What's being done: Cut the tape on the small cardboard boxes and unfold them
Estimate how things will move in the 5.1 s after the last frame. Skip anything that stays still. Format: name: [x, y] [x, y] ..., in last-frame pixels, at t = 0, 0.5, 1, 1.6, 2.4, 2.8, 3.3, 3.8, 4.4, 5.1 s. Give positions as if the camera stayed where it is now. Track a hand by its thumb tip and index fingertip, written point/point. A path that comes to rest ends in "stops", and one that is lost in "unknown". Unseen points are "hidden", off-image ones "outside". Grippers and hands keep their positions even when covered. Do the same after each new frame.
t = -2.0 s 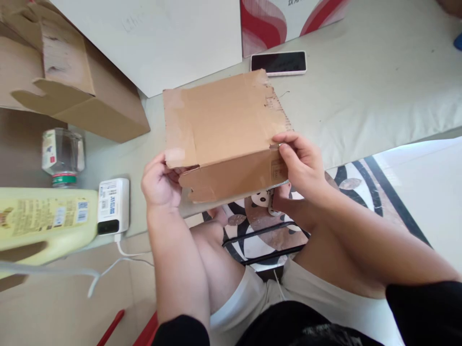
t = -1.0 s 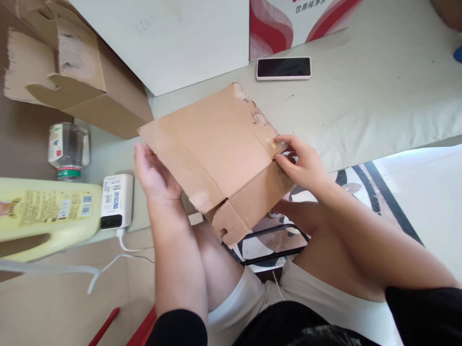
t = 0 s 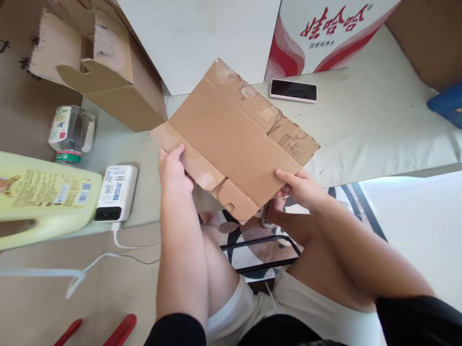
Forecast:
small brown cardboard box: [235, 139] [454, 92] [386, 25] hidden hidden hidden hidden hidden hidden hidden
small brown cardboard box: [112, 77] [112, 77] [112, 77] [112, 77] [239, 163] [251, 163] [241, 170] [240, 169] [242, 170] [246, 173]
left hand: [181, 144]/[174, 140] [168, 136]/[181, 142] [161, 130]/[177, 138] [141, 157]/[137, 158] [99, 152]/[126, 137] [164, 146]/[188, 132] [210, 132]/[197, 138] [210, 141]/[203, 133] [206, 143]/[213, 133] [208, 142]/[216, 136]
right hand: [274, 169]/[275, 172] [436, 141]/[454, 147] [392, 70]/[399, 81] [195, 112]/[186, 106] [278, 186]/[270, 168] [299, 176]/[294, 158] [302, 196]/[295, 168] [298, 183]/[284, 176] [294, 185]/[282, 181] [283, 208]/[272, 192]

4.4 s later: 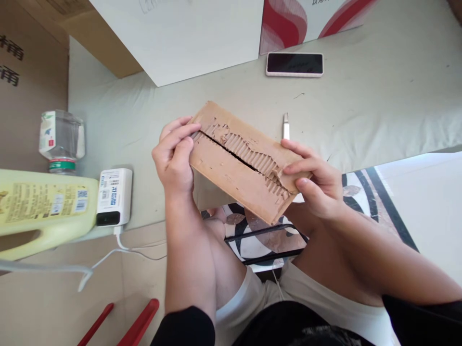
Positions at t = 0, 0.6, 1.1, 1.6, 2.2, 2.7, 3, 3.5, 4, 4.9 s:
small brown cardboard box: [240, 163] [244, 166] [242, 166] [221, 106] [253, 114] [224, 145] [224, 144] [226, 142] [232, 143] [231, 142]
white utility knife: [286, 129] [286, 129] [286, 129] [286, 129] [286, 129] [286, 129] [286, 129] [286, 141] [298, 168] [284, 202]
left hand: [191, 139]/[198, 127] [193, 138]/[201, 130] [178, 141]/[188, 131] [173, 137]/[179, 134] [243, 168]/[241, 184] [199, 143]/[184, 113] [204, 144]/[199, 125] [206, 140]/[205, 134] stops
right hand: [294, 181]/[280, 177] [282, 208]/[268, 191] [310, 175]/[304, 140] [282, 195]/[266, 152] [319, 167]/[301, 136] [274, 197]/[268, 172] [273, 190]/[267, 172] [278, 163]/[278, 156] [298, 193]/[295, 177] [280, 200]/[272, 205]

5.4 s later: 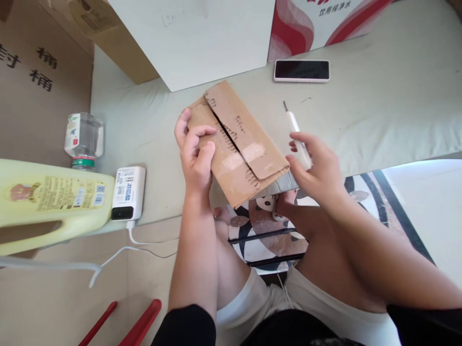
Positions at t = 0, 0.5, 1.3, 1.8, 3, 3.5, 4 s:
small brown cardboard box: [237, 144] [220, 139] [241, 132] [241, 131] [249, 133] [251, 144] [231, 148]
white utility knife: [298, 138] [267, 150] stops
left hand: [214, 138]/[213, 136] [180, 138]/[184, 137] [167, 141]/[180, 127] unknown
right hand: [289, 158]/[288, 139] [270, 176]/[262, 167] [299, 154]/[313, 150] [277, 161]/[285, 135] [318, 139]/[295, 147] [326, 136]/[303, 122] [331, 133]/[311, 126]

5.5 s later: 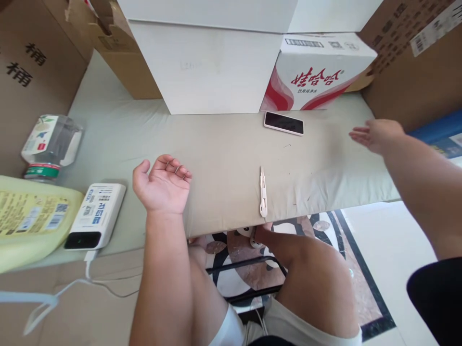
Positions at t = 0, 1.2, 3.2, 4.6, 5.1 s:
small brown cardboard box: [130, 60] [102, 65] [202, 206] [237, 197] [209, 193]
left hand: [145, 157]/[165, 161] [99, 182]/[110, 183] unknown

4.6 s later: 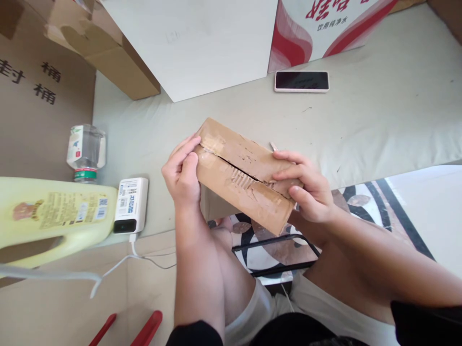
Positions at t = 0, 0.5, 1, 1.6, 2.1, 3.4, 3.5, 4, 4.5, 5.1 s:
small brown cardboard box: [244, 176] [214, 175] [232, 124] [266, 154] [266, 156] [256, 155] stops
left hand: [194, 155]/[198, 140] [151, 158]/[155, 147] [193, 143]/[216, 158] [231, 168]/[233, 184] [243, 183]/[249, 159] [237, 173]/[234, 164] [237, 172]/[235, 163] [240, 173]/[239, 162] [253, 194]/[252, 180] [254, 189]/[250, 181]
right hand: [288, 190]/[272, 180] [285, 172]/[260, 174] [279, 192]/[276, 149] [298, 168]/[284, 144] [289, 171]/[275, 160] [270, 188]/[270, 191] [271, 188]/[271, 191] [268, 189]/[265, 191] [264, 189]/[255, 190] [266, 188]/[255, 190]

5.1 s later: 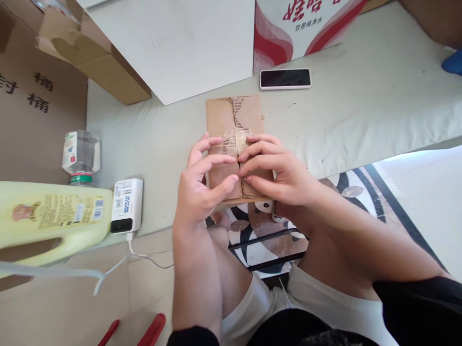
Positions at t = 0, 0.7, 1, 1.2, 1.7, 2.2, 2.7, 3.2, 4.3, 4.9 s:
left hand: [237, 179]/[234, 173] [233, 173]/[227, 177] [230, 172]/[228, 178] [234, 171]/[232, 166] [233, 175]/[232, 183] [229, 175]/[226, 186] [232, 174]/[224, 185] [233, 170]/[214, 180] [223, 176]/[223, 173] [221, 170]/[225, 173]

